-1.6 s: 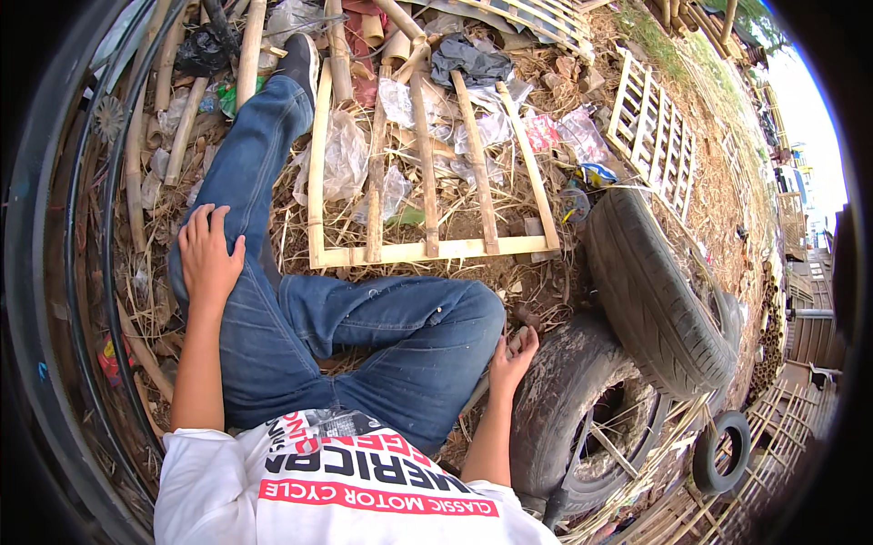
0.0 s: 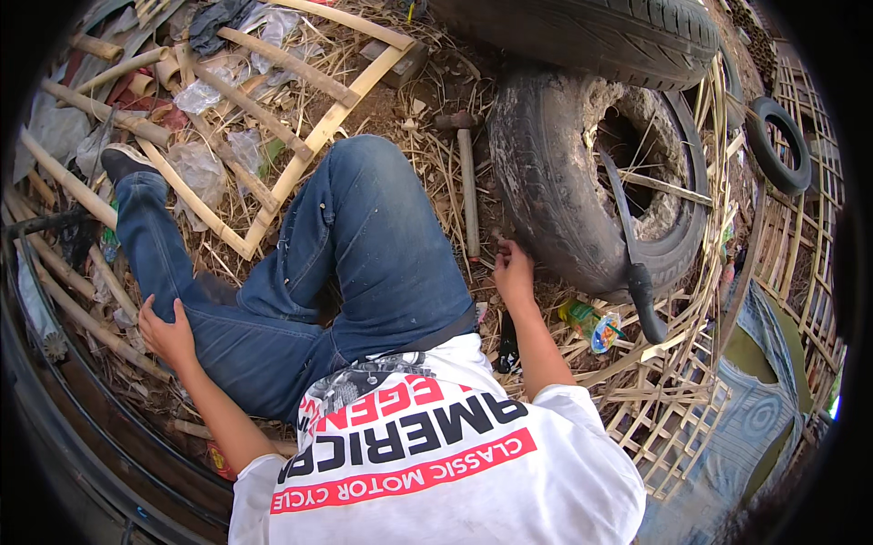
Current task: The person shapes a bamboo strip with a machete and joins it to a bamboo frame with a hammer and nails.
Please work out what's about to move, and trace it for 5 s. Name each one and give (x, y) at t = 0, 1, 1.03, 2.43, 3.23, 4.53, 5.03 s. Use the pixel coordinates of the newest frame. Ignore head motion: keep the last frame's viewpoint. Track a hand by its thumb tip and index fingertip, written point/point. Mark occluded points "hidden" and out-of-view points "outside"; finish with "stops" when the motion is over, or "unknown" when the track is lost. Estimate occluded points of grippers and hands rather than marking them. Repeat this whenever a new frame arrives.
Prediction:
left hand: (173, 302)/(149, 297) (178, 307)/(156, 300) (178, 308)/(156, 302) (412, 93)/(399, 40) (414, 56)/(389, 32) (410, 52)/(396, 38) (407, 51)/(404, 45)
right hand: (499, 256)/(500, 246) (497, 247)/(499, 241) (497, 247)/(499, 241) (414, 45)/(417, 44) (412, 44)/(414, 43) (425, 43)/(409, 37) (428, 43)/(412, 32)

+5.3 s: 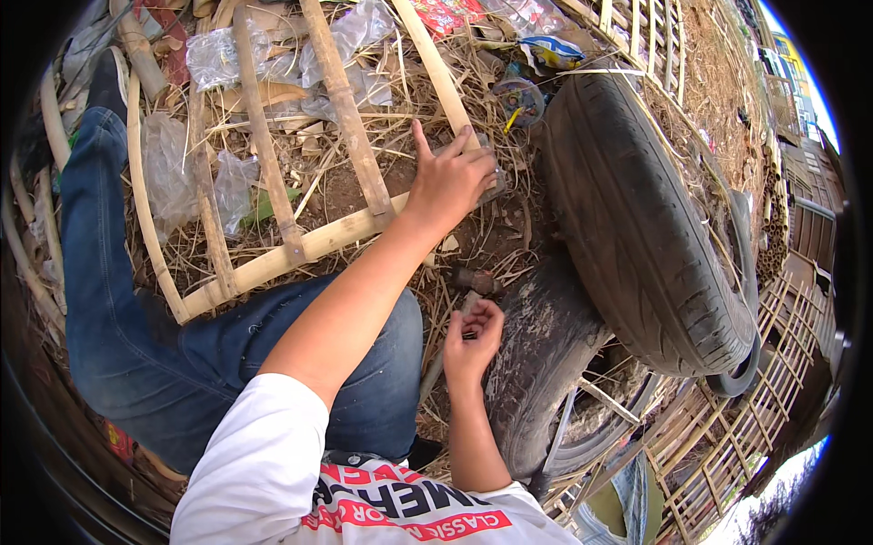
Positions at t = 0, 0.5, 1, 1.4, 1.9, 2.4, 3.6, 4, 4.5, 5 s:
ball-peen hammer with pale handle: (468, 302) (464, 327) (479, 319) (502, 236) (493, 226) (486, 225) (494, 219) (503, 222) (514, 225) (514, 242)
right hand: (455, 314)/(477, 302) (443, 338)/(473, 322) (472, 330)/(503, 308) (516, 275)/(552, 233) (520, 268)/(551, 227) (516, 267)/(547, 224) (528, 258)/(553, 215) (533, 269)/(562, 225) (543, 272)/(573, 228) (536, 276)/(563, 234)

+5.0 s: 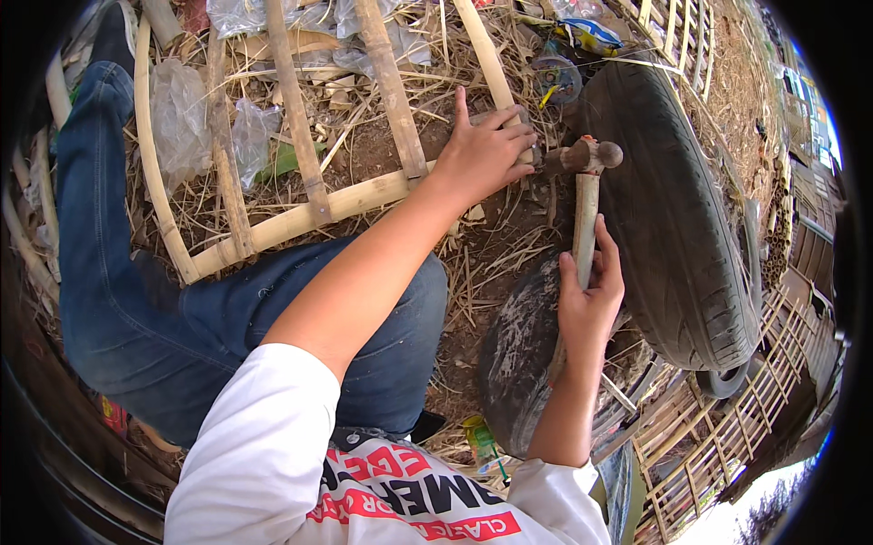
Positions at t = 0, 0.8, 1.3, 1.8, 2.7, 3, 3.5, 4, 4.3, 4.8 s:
ball-peen hammer with pale handle: (585, 218) (582, 209) (569, 203) (565, 212) (568, 199) (571, 200) (561, 205) (602, 205) (604, 203) (580, 205)
right hand: (567, 254)/(598, 216) (564, 244)/(592, 211) (556, 236)/(578, 204) (553, 248)/(573, 217) (559, 239)/(578, 204) (561, 234)/(580, 202) (552, 242)/(571, 210) (582, 240)/(610, 210) (577, 240)/(605, 206) (570, 245)/(590, 210)

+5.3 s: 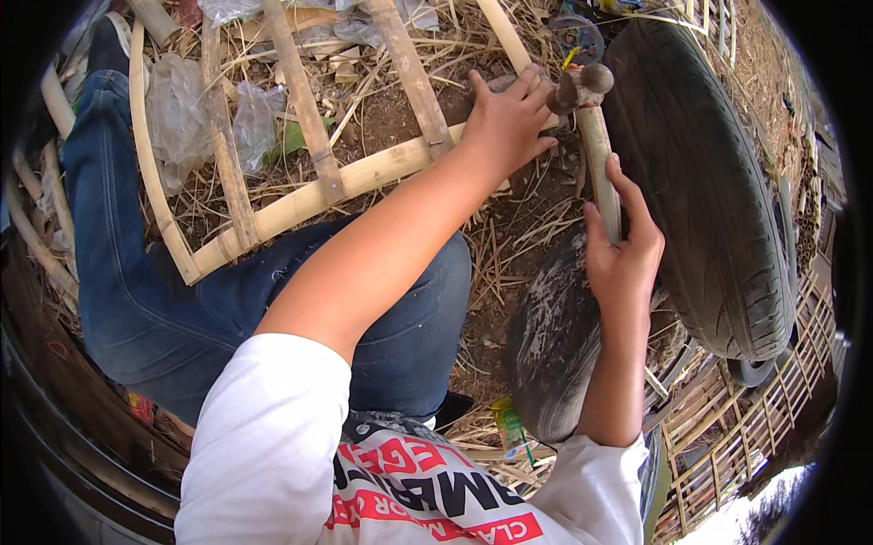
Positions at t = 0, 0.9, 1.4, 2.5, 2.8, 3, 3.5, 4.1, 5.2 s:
ball-peen hammer with pale handle: (599, 161) (638, 167) (623, 182) (615, 158) (623, 159) (640, 159) (607, 158) (648, 163) (621, 166)
left hand: (556, 140)/(552, 94) (555, 141)/(552, 89) (552, 144)/(557, 83) (497, 132)/(555, 84) (495, 133)/(553, 83) (504, 136)/(559, 86) (503, 133)/(559, 83) (505, 138)/(559, 87) (507, 141)/(560, 85)
right hand: (601, 205)/(616, 160) (618, 212)/(645, 172) (606, 223)/(633, 188) (603, 195)/(626, 155) (605, 202)/(627, 161) (629, 206)/(653, 159) (601, 195)/(617, 157) (631, 203)/(659, 166) (600, 206)/(622, 167)

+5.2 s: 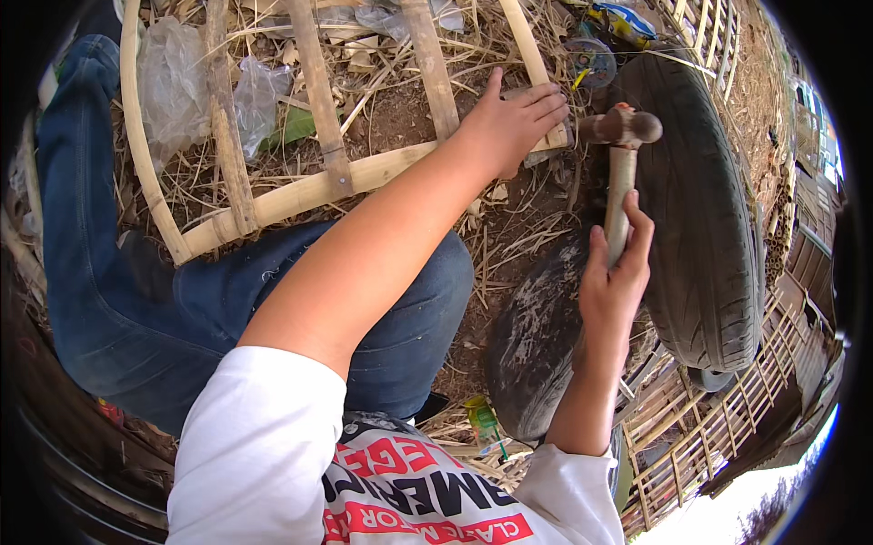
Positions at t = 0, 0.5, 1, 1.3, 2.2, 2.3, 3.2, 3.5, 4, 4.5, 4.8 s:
ball-peen hammer with pale handle: (619, 193) (614, 189) (592, 178) (606, 183) (601, 182) (596, 191) (593, 289) (540, 290) (512, 243) (499, 271) (499, 271)
left hand: (505, 152)/(565, 106) (506, 157)/(566, 97) (505, 147)/(560, 93) (505, 149)/(561, 97) (507, 149)/(563, 98) (508, 149)/(563, 98) (507, 153)/(568, 91) (367, 189)/(405, 68) (97, 258)/(46, 224) (96, 233)/(54, 200) (91, 224)/(54, 195)
right hand: (596, 228)/(620, 195) (601, 219)/(631, 188) (588, 214)/(610, 177) (592, 211)/(617, 182) (602, 207)/(630, 185) (589, 209)/(610, 183) (566, 297)/(602, 270) (526, 284)/(558, 266) (505, 233)/(526, 227) (455, 311)/(491, 294) (406, 403)/(421, 398)

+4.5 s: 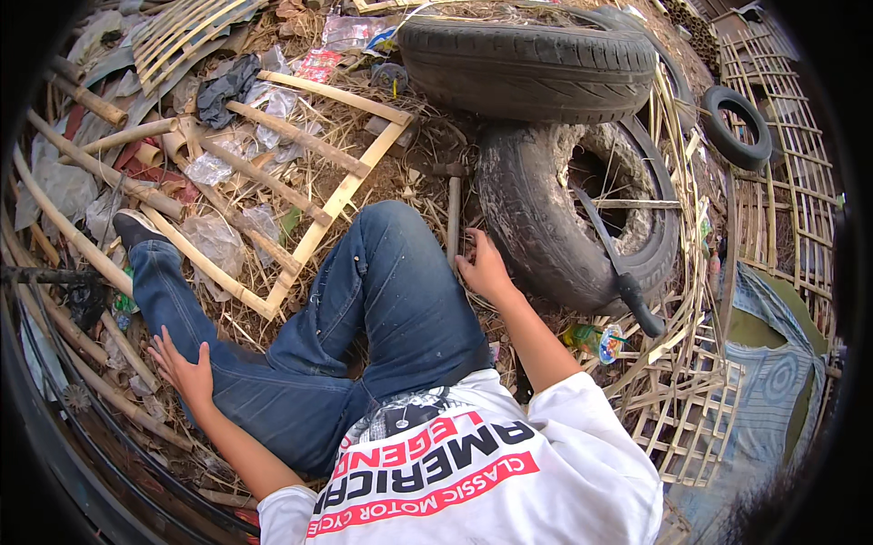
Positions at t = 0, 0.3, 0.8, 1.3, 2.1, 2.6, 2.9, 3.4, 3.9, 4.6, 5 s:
plastic drink cup with colorful lid and green straw: (595, 341) (595, 341) (592, 331) (574, 338) (374, 411) (287, 417) (299, 371) (263, 372) (293, 339) (540, 339) (599, 346)
right hand: (461, 260)/(472, 231) (498, 364)/(505, 349) (589, 323)/(609, 329) (570, 334)/(589, 323) (401, 443)/(379, 361) (367, 445)/(335, 396) (355, 393)/(330, 342) (362, 411)/(331, 368) (393, 391)/(363, 343) (520, 372)/(560, 323) (596, 341)/(617, 341)

